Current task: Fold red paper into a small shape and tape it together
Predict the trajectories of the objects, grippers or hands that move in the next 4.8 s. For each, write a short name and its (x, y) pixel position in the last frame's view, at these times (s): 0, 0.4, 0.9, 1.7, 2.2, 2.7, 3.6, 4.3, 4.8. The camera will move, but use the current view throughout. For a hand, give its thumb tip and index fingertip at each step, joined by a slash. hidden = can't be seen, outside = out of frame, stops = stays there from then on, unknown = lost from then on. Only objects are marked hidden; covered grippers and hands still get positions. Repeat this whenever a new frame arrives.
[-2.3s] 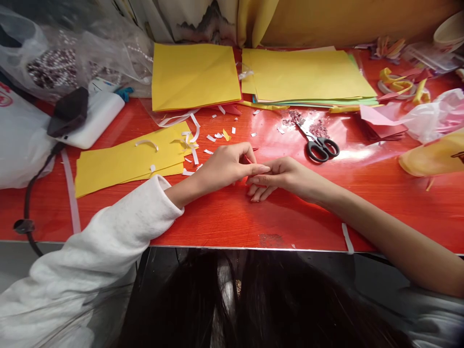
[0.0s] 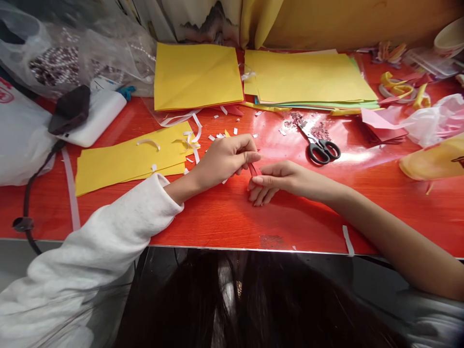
small folded red paper: (252, 170) (255, 172) (255, 155) (259, 157) (260, 155) (259, 156) (259, 158) (258, 171) (256, 170)
left hand: (263, 157)/(252, 163) (262, 156)/(259, 153) (276, 161)/(258, 161) (260, 156)/(255, 165) (259, 164)/(251, 169) (258, 168)/(252, 173) (257, 161)/(253, 164) (267, 164)/(256, 167) (275, 165)/(257, 174)
right hand: (252, 179)/(251, 193) (248, 187)/(254, 194) (253, 169)/(254, 189) (264, 156)/(264, 167) (262, 163)/(264, 167) (260, 166)/(264, 168) (255, 167)/(256, 177) (251, 180)/(255, 194) (250, 182)/(253, 196)

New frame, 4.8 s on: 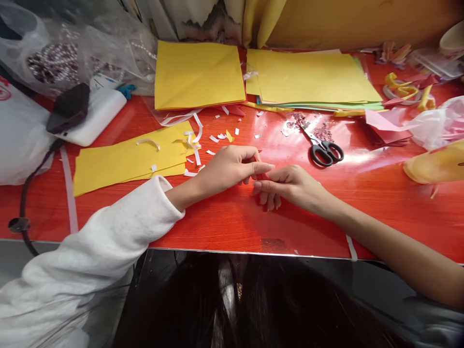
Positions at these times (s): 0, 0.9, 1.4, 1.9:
small folded red paper: (258, 172) (254, 169) (256, 160) (260, 156)
left hand: (277, 167)/(258, 176) (262, 147)/(245, 170) (262, 144)/(255, 161) (260, 145)/(257, 146)
right hand: (251, 184)/(255, 198) (253, 184)/(256, 192) (257, 165)/(255, 182) (260, 162)/(258, 163)

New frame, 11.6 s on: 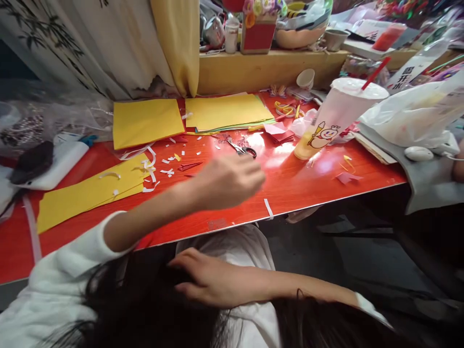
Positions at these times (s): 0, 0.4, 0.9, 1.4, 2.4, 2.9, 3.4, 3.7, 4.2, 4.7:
thin white tape roll: (270, 212) (270, 212) (270, 212) (270, 219) (267, 223) stops
left hand: (256, 183)/(252, 183) (263, 197)/(264, 197) stops
right hand: (173, 291)/(164, 264) (280, 230)/(281, 222) unknown

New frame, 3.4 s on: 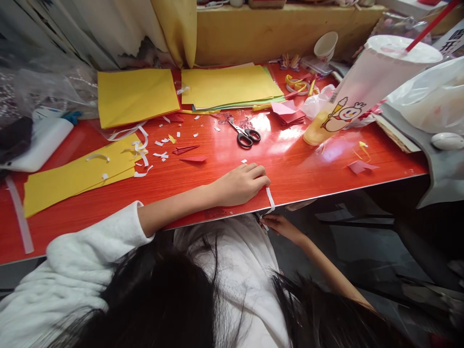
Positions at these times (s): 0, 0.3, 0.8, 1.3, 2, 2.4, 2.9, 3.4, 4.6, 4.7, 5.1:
thin white tape roll: (265, 219) (266, 219) (267, 220) (266, 220) (265, 219) (264, 218) (268, 216) (263, 215) (266, 213) (266, 212) (258, 212)
right hand: (262, 220)/(260, 226) (264, 221)/(261, 223) (266, 224)/(267, 232) (269, 230)/(261, 230) (270, 224)/(260, 225) (270, 224)/(267, 228) (268, 229)/(267, 228) (267, 228)/(266, 234) (266, 229)/(264, 229) (267, 228)/(266, 228) (267, 225)/(263, 234)

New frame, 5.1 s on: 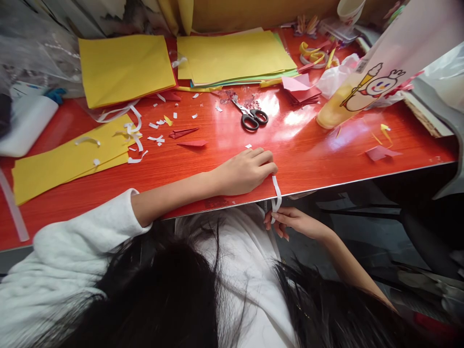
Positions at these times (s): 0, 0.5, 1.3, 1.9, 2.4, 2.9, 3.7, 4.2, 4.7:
thin white tape roll: (275, 208) (279, 215) (301, 214) (373, 194) (317, 186) (284, 181) (203, 132) (179, 147) (185, 155)
black-handled scissors: (251, 117) (251, 117) (251, 117) (251, 117) (251, 117) (251, 117) (250, 116) (249, 116) (246, 62)
left hand: (270, 173)/(271, 172) (270, 173)/(271, 173) (271, 173)/(274, 173) (292, 198)/(309, 187) (307, 159)/(299, 174) (285, 154)/(283, 165) (193, 128)/(208, 117) (184, 108)/(187, 98) (188, 112)/(179, 50)
right hand: (271, 215)/(266, 224) (281, 232)/(282, 245) (318, 203)/(327, 233) (402, 196)/(401, 238) (363, 178)/(349, 216) (312, 189)/(295, 203) unknown

